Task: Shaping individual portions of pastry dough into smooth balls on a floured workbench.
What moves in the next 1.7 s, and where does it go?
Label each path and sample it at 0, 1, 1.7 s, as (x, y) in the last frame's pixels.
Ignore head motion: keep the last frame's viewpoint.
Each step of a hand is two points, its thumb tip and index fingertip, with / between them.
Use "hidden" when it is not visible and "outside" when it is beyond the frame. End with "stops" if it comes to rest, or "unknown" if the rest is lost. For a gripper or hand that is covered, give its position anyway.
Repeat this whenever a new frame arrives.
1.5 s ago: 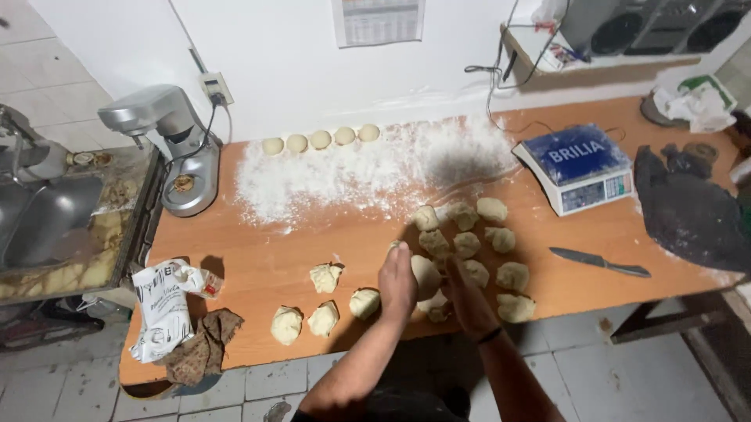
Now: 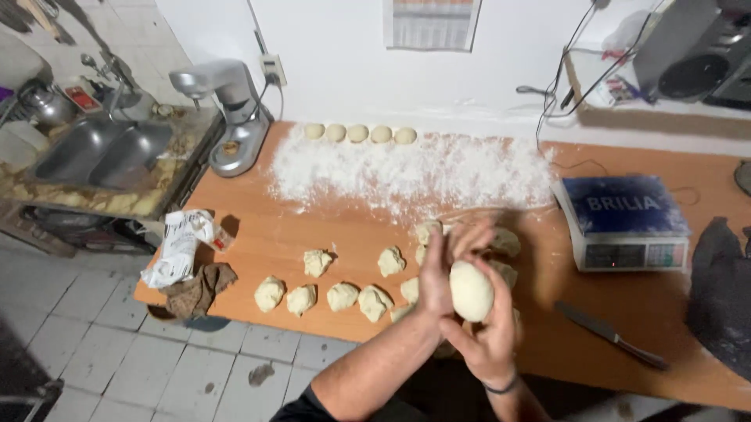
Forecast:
smooth dough ball: (471, 291) (395, 289) (376, 283)
left hand: (434, 239)/(474, 231) (367, 250)/(413, 236) (374, 280)/(346, 245)
right hand: (444, 315)/(479, 261) (370, 311)/(395, 258) (350, 303)/(374, 251)

